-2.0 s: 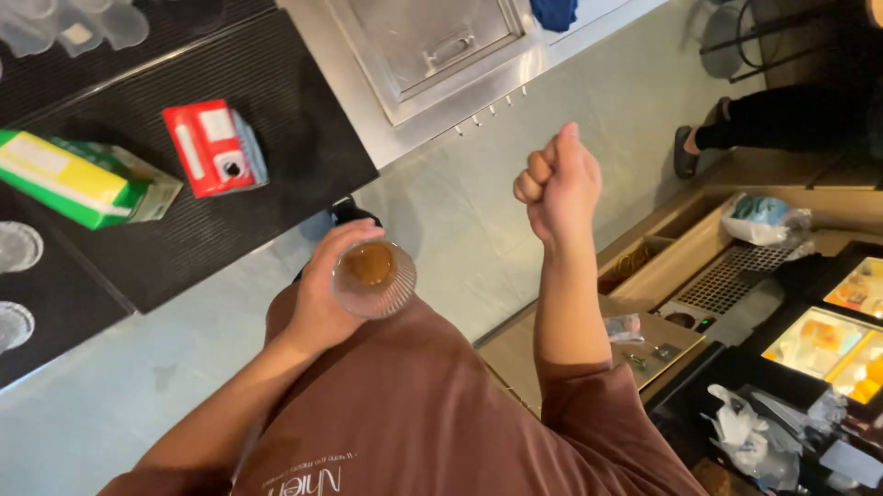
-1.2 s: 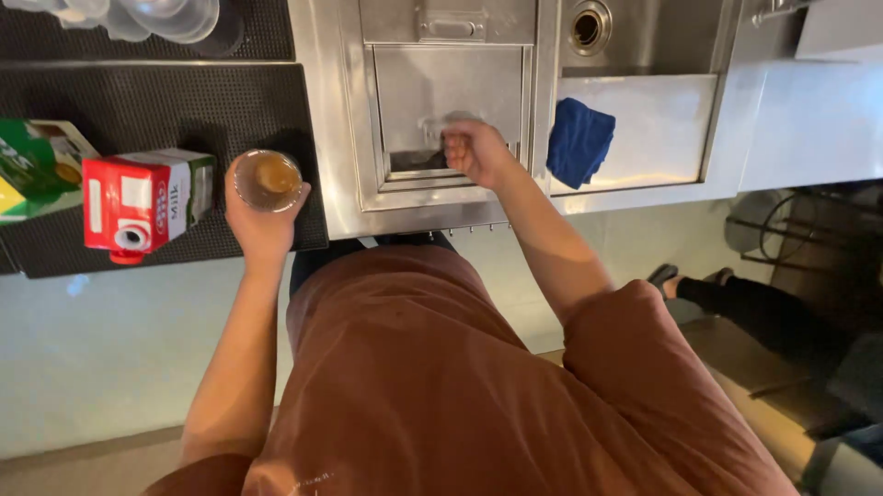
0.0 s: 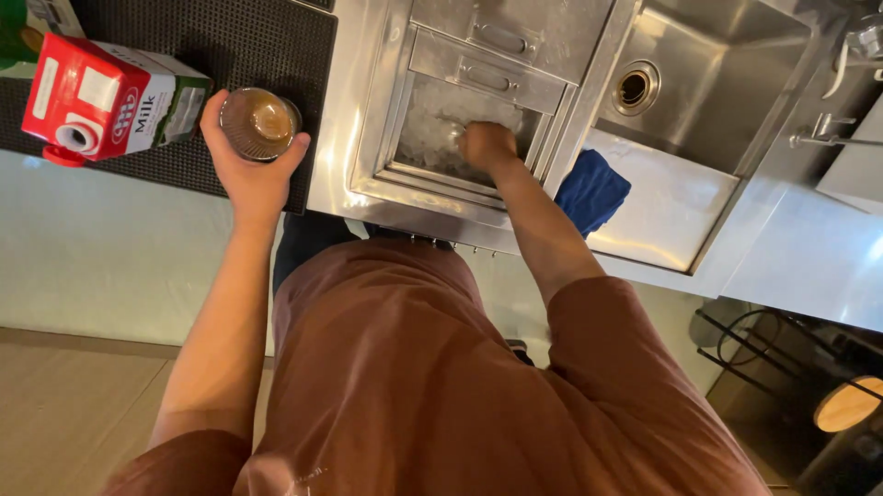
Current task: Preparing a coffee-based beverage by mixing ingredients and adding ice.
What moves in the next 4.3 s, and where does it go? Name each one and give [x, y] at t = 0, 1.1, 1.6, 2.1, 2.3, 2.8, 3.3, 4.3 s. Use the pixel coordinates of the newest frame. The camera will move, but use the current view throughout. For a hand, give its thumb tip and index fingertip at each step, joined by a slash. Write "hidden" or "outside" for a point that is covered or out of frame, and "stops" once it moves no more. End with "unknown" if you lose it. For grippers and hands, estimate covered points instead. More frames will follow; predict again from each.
ribbed glass of coffee: [258, 124] [454, 156] [447, 155] [334, 201] [303, 206] [350, 181] [469, 137] [465, 129]
metal ice scoop: [453, 136] [497, 151] [529, 151] [458, 124] [452, 127] [466, 141] [527, 129] [531, 140]
left hand: [303, 139]/[222, 92] [465, 188]/[457, 113] [464, 187]/[443, 116] [376, 220]/[321, 164] [351, 220]/[281, 174] [387, 201]/[334, 149] [476, 173]/[471, 99] [481, 168]/[464, 91]
right hand: [461, 141]/[470, 145] [533, 137]/[550, 140] [591, 157]/[599, 153] [479, 138]/[478, 137] [470, 146]/[473, 146] [499, 132]/[507, 138] [576, 116]/[586, 120] [584, 129]/[594, 139]

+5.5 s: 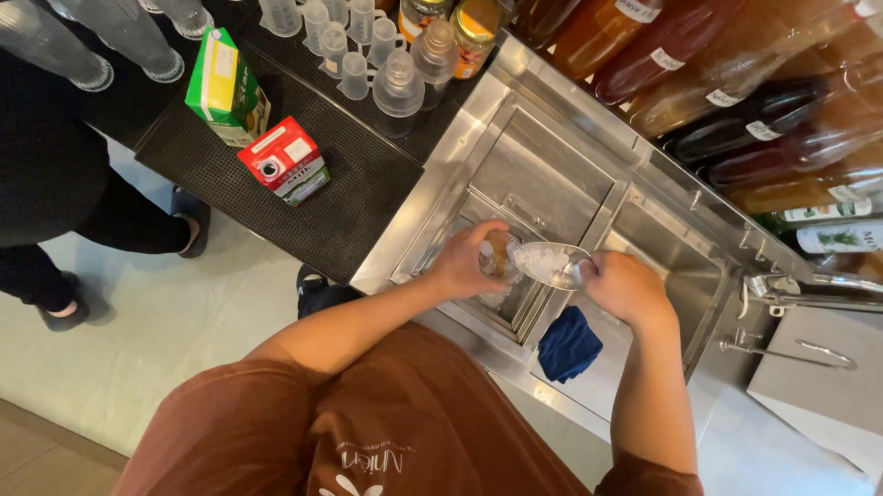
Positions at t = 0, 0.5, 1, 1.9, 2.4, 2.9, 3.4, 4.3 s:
ribbed glass of coffee: [498, 256] [497, 260] [501, 254] [499, 252] [483, 242] [369, 288] [119, 250] [133, 74]
sliding steel ice bin lid: [499, 218] [499, 218] [499, 218] [499, 218] [499, 218] [499, 218] [506, 220] [418, 113]
metal ice scoop: [552, 263] [549, 266] [552, 267] [539, 262] [542, 272] [496, 260] [518, 252] hidden
left hand: [504, 289]/[506, 232] [498, 285]/[502, 228] [503, 289]/[504, 230] [503, 277]/[504, 225] [491, 273]/[487, 218] [390, 299]/[356, 252] [175, 259]/[104, 226] [153, 109]/[144, 53]
right hand: [583, 265]/[592, 276] [584, 265]/[593, 278] [585, 268]/[593, 280] [575, 261]/[584, 273] [567, 279]/[573, 289] [515, 254]/[528, 245] [534, 237]/[546, 231] [367, 301]/[372, 315]

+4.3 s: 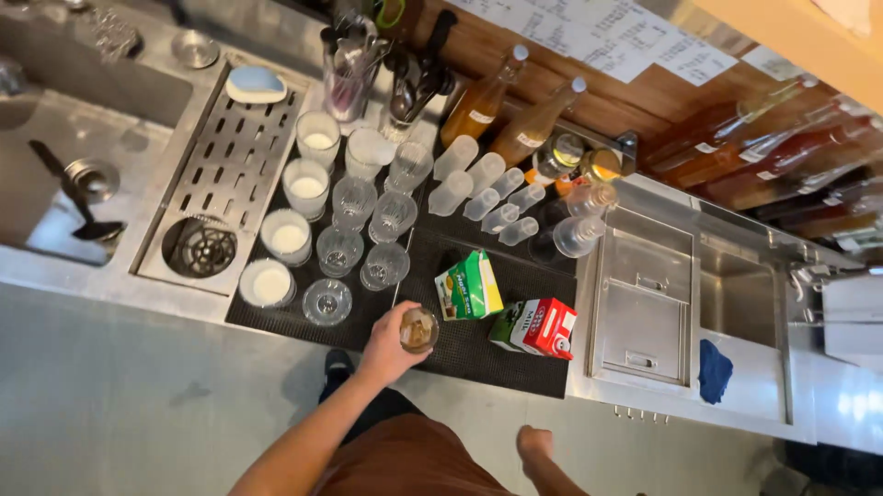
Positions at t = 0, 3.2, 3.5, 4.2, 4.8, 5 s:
ribbed glass of coffee: [417, 329] [438, 305] stops
red milk carton: [535, 328] [535, 328] [535, 328] [558, 267] [588, 245] [588, 245]
green and yellow carton: [469, 287] [439, 263] [471, 242] [524, 214] stops
right hand: [528, 429]/[534, 440] [445, 275]/[458, 249] [487, 257]/[489, 230] [560, 271]/[595, 263] [572, 232]/[612, 210] [457, 286]/[506, 241]

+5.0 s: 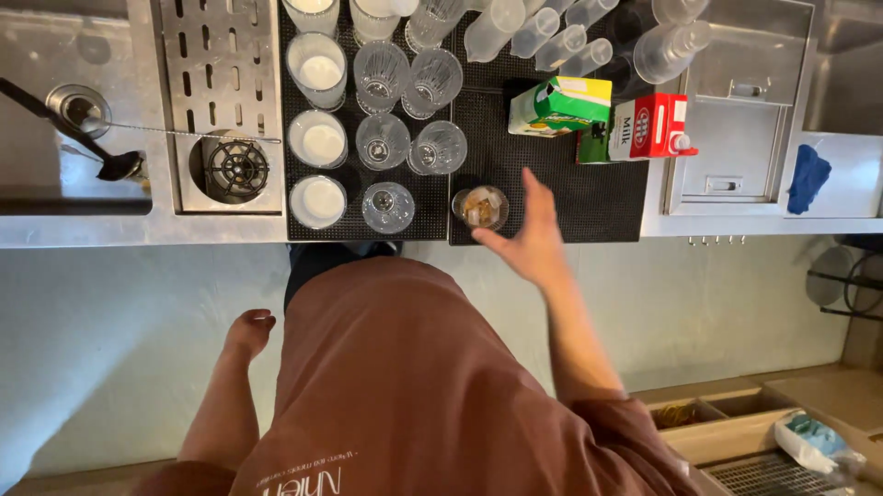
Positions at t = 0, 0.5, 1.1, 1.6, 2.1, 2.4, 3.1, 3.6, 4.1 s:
ribbed glass of coffee: [481, 208] [530, 190] [555, 187] [478, 79] stops
small clear plastic measuring cup: hidden outside outside [350, 1] [353, 31] [85, 106] outside outside [63, 16]
long metal bar spoon: [182, 132] [182, 132] [182, 132] [182, 132] [182, 132] [182, 132] [119, 142] outside outside
left hand: [272, 316]/[266, 310] [257, 272]/[254, 268] [160, 184]/[163, 175] [129, 174]/[137, 167] [139, 149]/[150, 136] [100, 130]/[106, 108] outside [100, 107]/[70, 74] [162, 102]/[136, 64]
right hand: [479, 233]/[529, 169] [515, 197]/[573, 173] [554, 196]/[613, 212] [325, 9]/outside [311, 62]/[338, 54] [114, 155]/[132, 126] [152, 132]/[141, 137] outside outside

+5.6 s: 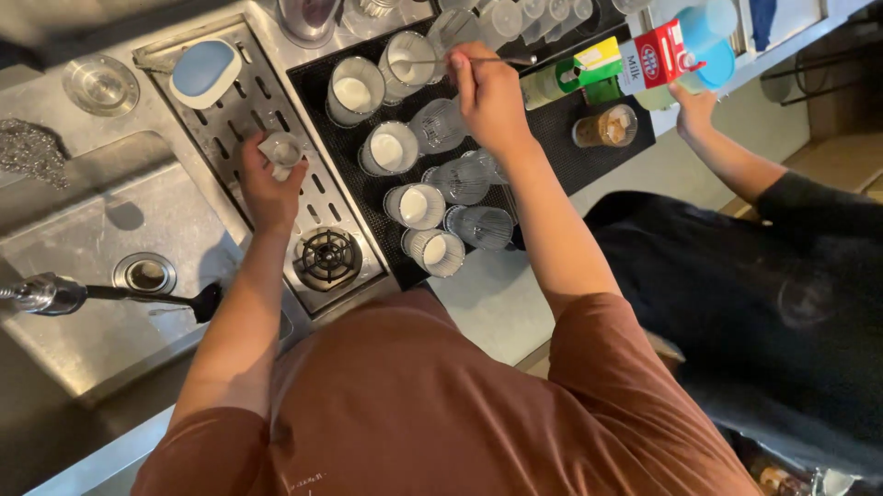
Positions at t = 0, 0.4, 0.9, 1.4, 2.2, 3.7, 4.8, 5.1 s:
small clear plastic measuring cup: [281, 152] [305, 188] [305, 188] [305, 188] [305, 188] hidden hidden hidden
long metal bar spoon: [462, 61] [481, 118] [430, 197] [302, 220] [270, 298] hidden hidden hidden
plastic container of yellow cream: [665, 85] [665, 85] [665, 85] [665, 85] [665, 85] [665, 85] [747, 79] [742, 114]
left hand: [308, 163]/[266, 131] [274, 248]/[228, 221] [234, 333]/[220, 357] [250, 352]/[236, 373] [246, 385]/[232, 436] [589, 129]/[560, 98] [650, 119]/[646, 94] [621, 101]/[637, 124]
right hand: [458, 57]/[455, 66] [478, 112]/[470, 111] [466, 188]/[441, 190] [321, 201]/[309, 211] [513, 206]/[511, 225] [703, 23]/[692, 25] [676, 155]/[730, 91] [711, 146]/[712, 67]

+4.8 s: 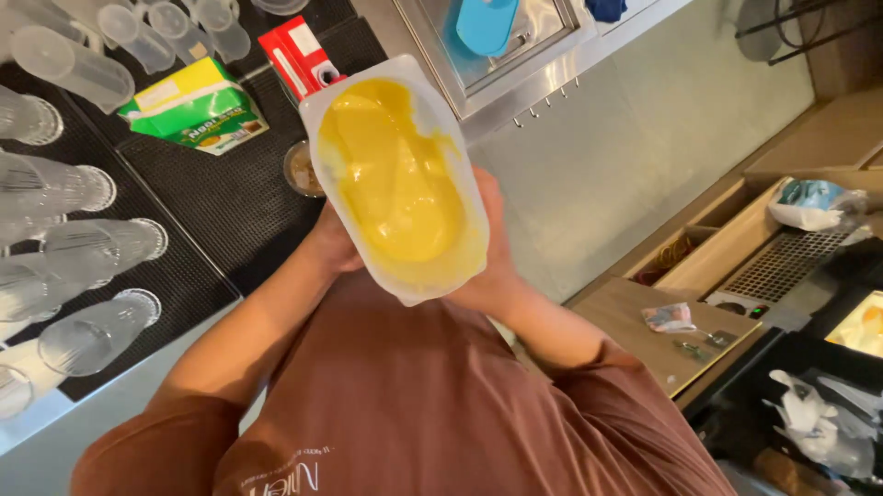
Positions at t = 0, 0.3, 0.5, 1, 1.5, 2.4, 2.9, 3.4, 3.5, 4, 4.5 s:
ribbed glass of coffee: [302, 169] [302, 169] [302, 169] [302, 169] [258, 134] [222, 143] stops
plastic container of yellow cream: [395, 179] [432, 226] [453, 218] [504, 161] [459, 145] [445, 135] [447, 130] [432, 131] [429, 136] [448, 139] [445, 118]
left hand: [377, 204]/[398, 159] [390, 162]/[432, 186] [388, 159]/[435, 193] [370, 165]/[318, 103] [379, 161]/[343, 104] stops
right hand: [399, 260]/[448, 172] [469, 238]/[448, 129] [469, 234]/[459, 164] [493, 201]/[540, 141] [448, 181]/[477, 136] [426, 173]/[446, 119] [425, 171]/[447, 116] [410, 171]/[431, 114] [409, 175]/[429, 118] [426, 178]/[445, 126] [419, 159]/[439, 108]

